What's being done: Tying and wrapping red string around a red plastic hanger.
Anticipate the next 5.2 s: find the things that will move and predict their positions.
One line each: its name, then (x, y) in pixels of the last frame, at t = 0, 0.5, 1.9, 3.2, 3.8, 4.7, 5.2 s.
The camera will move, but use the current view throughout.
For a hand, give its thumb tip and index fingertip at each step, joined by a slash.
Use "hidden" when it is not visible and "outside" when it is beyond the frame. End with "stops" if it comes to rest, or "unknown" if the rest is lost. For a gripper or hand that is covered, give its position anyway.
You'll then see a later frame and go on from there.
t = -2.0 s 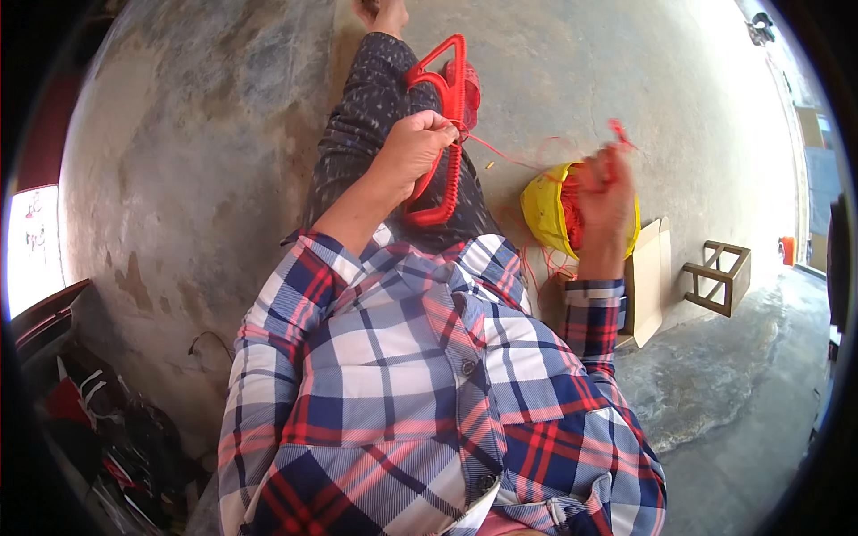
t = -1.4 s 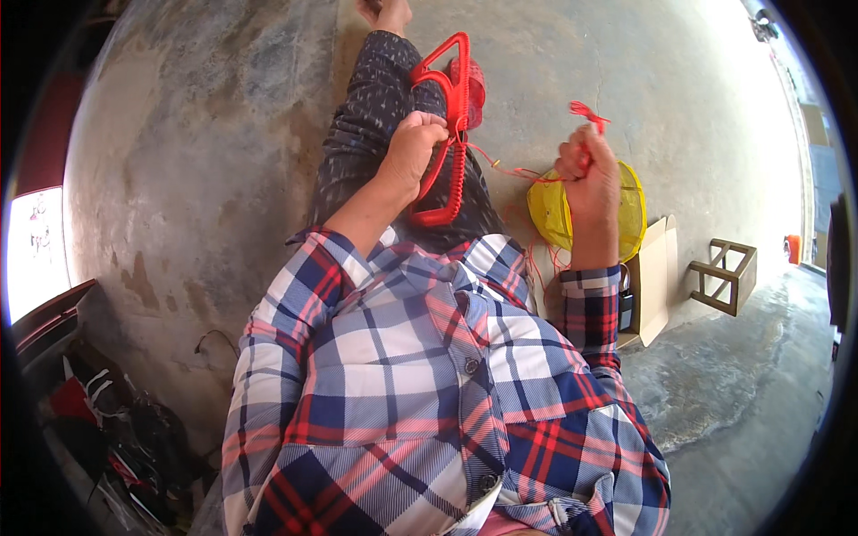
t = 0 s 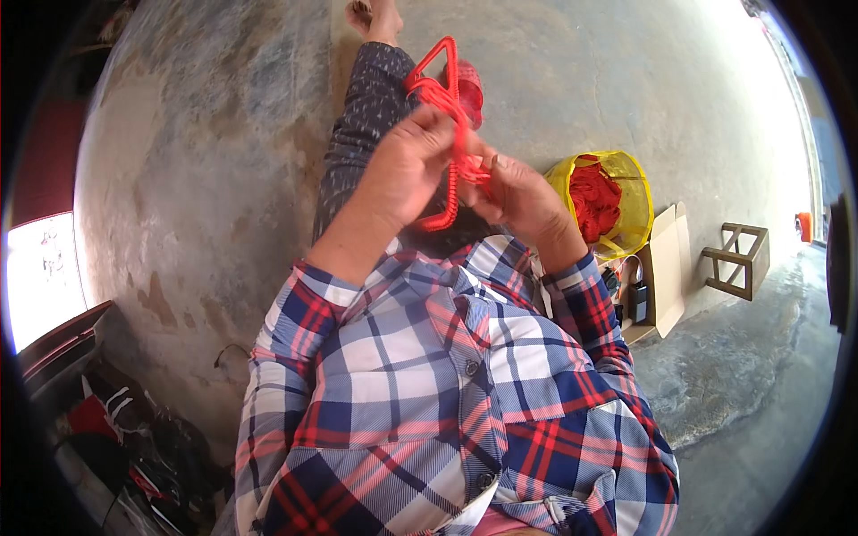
red plastic hanger: (456, 134) (453, 133) (459, 137) (454, 159) (456, 131) stops
bundle of red string: (440, 102) (442, 157) (527, 131) (488, 128) (486, 137) (572, 164) (413, 100)
left hand: (453, 121)/(471, 126) (442, 157)/(441, 153) (452, 149)/(459, 147) (469, 110)/(472, 112) (458, 134)/(453, 140) (446, 148)/(450, 150) (412, 92)/(434, 83)
right hand: (498, 149)/(472, 173) (454, 162)/(447, 167) (502, 141)/(504, 134) (510, 126)/(503, 110) (483, 141)/(473, 139) (561, 165)/(558, 176) (513, 145)/(488, 172)

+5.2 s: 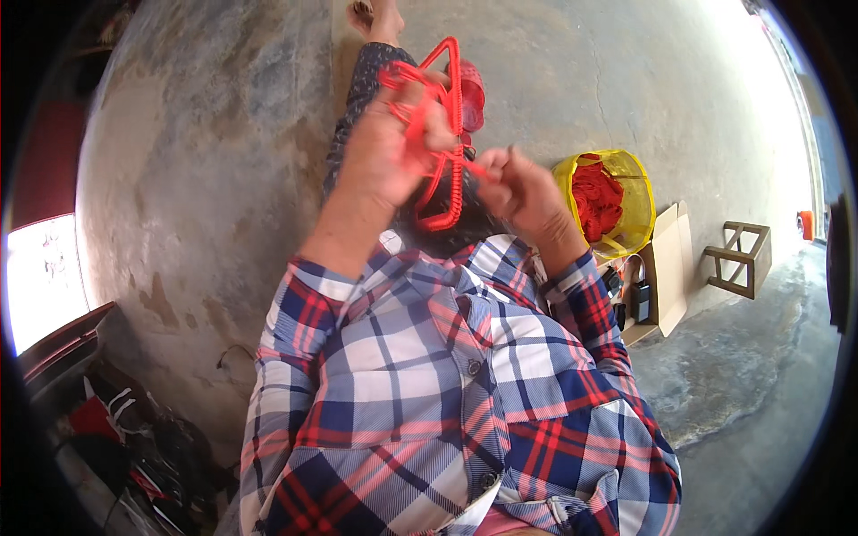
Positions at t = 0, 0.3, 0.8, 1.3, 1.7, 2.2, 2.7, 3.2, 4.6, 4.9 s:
bundle of red string: (413, 100) (435, 177) (586, 134) (551, 142) (541, 141) (510, 157) (455, 122) (661, 149) (554, 157) (537, 174)
left hand: (413, 92)/(435, 83) (426, 171)/(438, 161) (434, 138)/(427, 117) (456, 147)/(466, 136) (455, 149)/(463, 142) (446, 118)/(441, 115) (441, 114)/(437, 125) (439, 141)/(434, 123) (459, 153)/(461, 148) (456, 144)/(458, 146)
right hand: (514, 145)/(489, 171) (469, 152)/(464, 155) (611, 130)/(605, 129) (530, 142)/(529, 152) (512, 153)/(518, 144) (503, 164)/(490, 155) (478, 156)/(473, 140) (655, 138)/(648, 148) (545, 169)/(548, 181) (534, 181)/(529, 191)

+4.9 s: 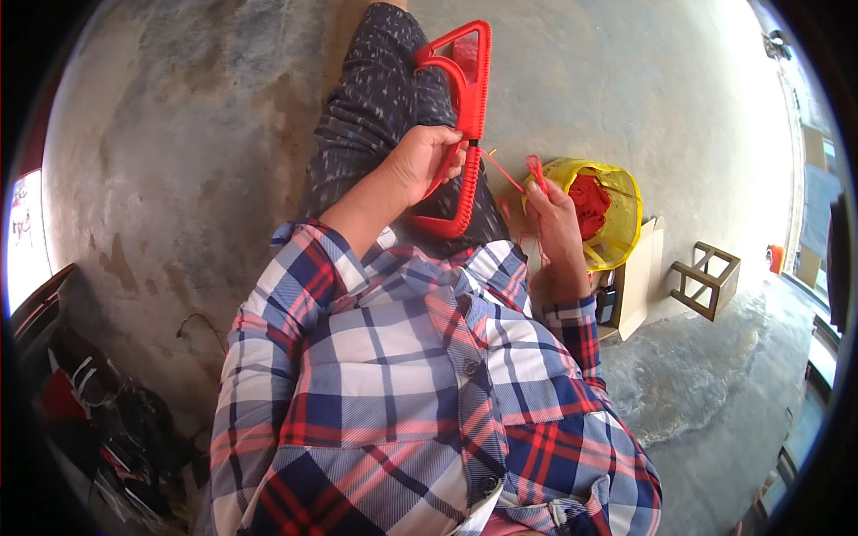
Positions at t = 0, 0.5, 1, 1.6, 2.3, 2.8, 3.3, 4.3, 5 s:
red plastic hanger: (471, 130) (478, 138) (473, 131) (474, 132) (457, 129) (450, 127) (462, 125) (479, 128) (462, 126)
bundle of red string: (538, 177) (496, 149) (497, 126) (500, 144) (531, 386) (544, 367) (465, 161) (398, 46) (601, 161)
left hand: (461, 133)/(464, 136) (466, 139)/(468, 149) (466, 144)/(480, 142) (467, 140)/(479, 141) (441, 133)/(452, 139) (434, 132)/(442, 137) (449, 129)/(453, 133) (403, 67)/(410, 56) (439, 127)/(440, 114)
right hand: (534, 183)/(526, 192) (466, 164)/(461, 177) (489, 137)/(479, 143) (489, 152)/(481, 158) (696, 476)/(677, 515) (689, 499)/(685, 535) (464, 175)/(477, 182) (572, 135)/(553, 128) (632, 159)/(631, 166)

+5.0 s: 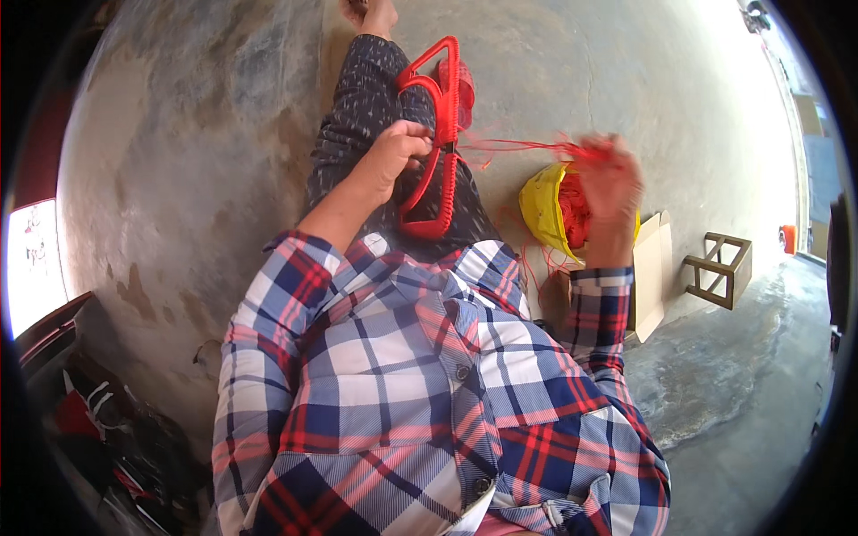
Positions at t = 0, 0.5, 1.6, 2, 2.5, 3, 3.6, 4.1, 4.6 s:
red plastic hanger: (446, 137) (449, 136) (446, 132) (449, 134) (449, 134) (444, 136) (464, 126) (464, 126) (445, 134)
bundle of red string: (587, 153) (482, 149) (445, 158) (534, 119) (471, 146) (511, 163) (495, 159) (299, 90) (357, 165)
left hand: (424, 140)/(425, 129) (446, 151)/(457, 142) (436, 147)/(432, 161) (447, 117)/(445, 121) (444, 147)/(452, 132) (437, 148)/(444, 145) (494, 169)/(495, 156) (282, 62)/(294, 57) (410, 175)/(408, 169)
right hand: (618, 147)/(618, 153) (482, 152)/(485, 157) (443, 173)/(446, 156) (547, 109)/(530, 108) (476, 146)/(463, 147) (502, 167)/(500, 177) (506, 160)/(475, 190) (500, 173)/(469, 172) (569, 147)/(548, 132)

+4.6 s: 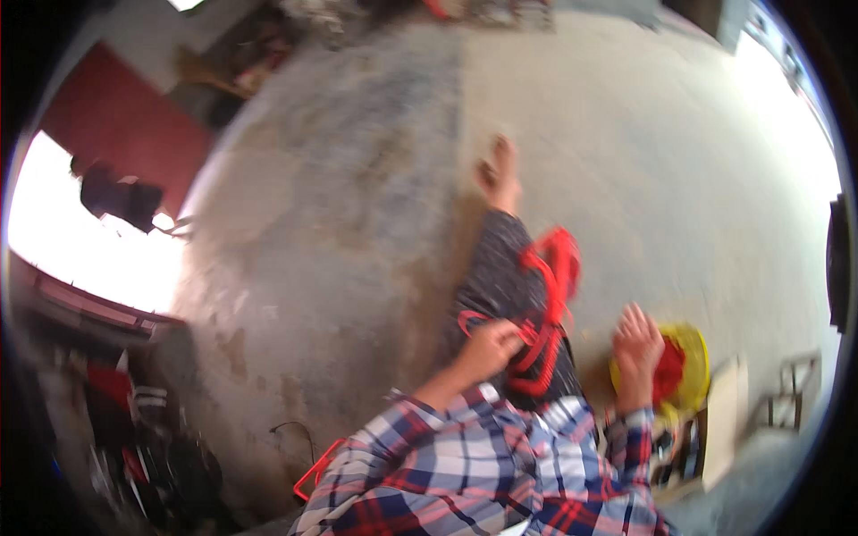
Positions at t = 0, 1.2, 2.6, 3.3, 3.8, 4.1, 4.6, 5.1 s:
bundle of red string: (483, 326) (507, 321) (525, 300) (518, 343) (559, 327) (668, 318) (594, 312) (666, 303)
left hand: (522, 339)/(521, 334) (528, 326)/(525, 322) (523, 302)/(528, 300) (523, 338)/(527, 334) (541, 330)/(541, 325) (539, 318)/(543, 299) (551, 322)/(562, 307) (545, 328)/(551, 315)
right hand: (650, 315)/(635, 302) (677, 332)/(700, 323) (607, 303)/(596, 301) (558, 333)/(557, 333) (559, 335)/(556, 334) (685, 310)/(679, 295) (574, 322)/(575, 322) (653, 303)/(648, 301)

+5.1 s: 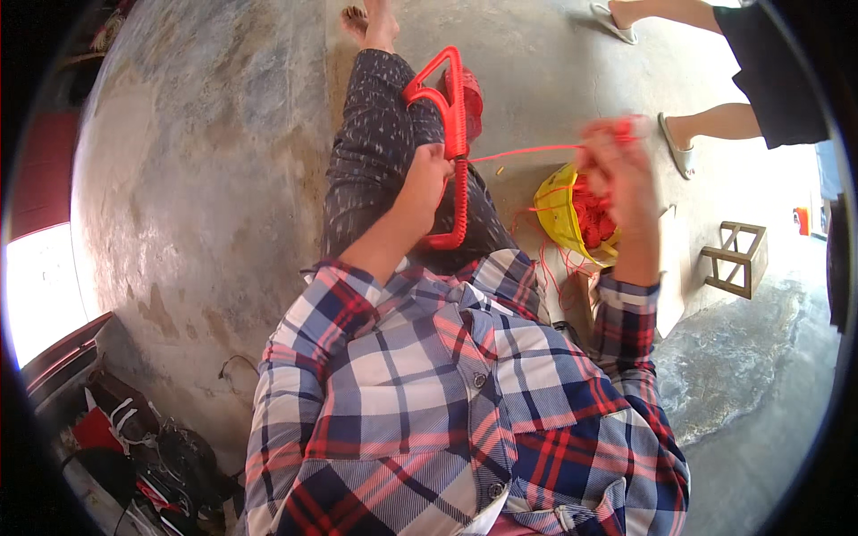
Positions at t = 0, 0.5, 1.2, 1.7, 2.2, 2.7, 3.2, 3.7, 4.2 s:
red plastic hanger: (454, 146) (457, 145) (460, 144) (456, 148) (457, 148) (458, 149) (472, 141) (472, 141) (459, 148)
bundle of red string: (614, 137) (646, 161) (429, 132) (664, 155) (528, 116) (556, 176) (510, 172) (393, 131) (518, 156)
left hand: (453, 170)/(456, 154) (451, 120)/(447, 117) (426, 121)/(427, 134) (453, 151)/(448, 136) (454, 158)/(461, 152) (455, 159)/(462, 162) (507, 178)/(514, 169) (387, 135)/(392, 132) (434, 163)/(438, 146)
right hand: (598, 135)/(589, 132) (636, 173)/(619, 162) (470, 162)/(472, 139) (678, 141)/(668, 149) (518, 128)/(518, 139) (545, 184)/(543, 192) (521, 176)/(493, 208) (509, 152)/(496, 153) (549, 151)/(541, 144)

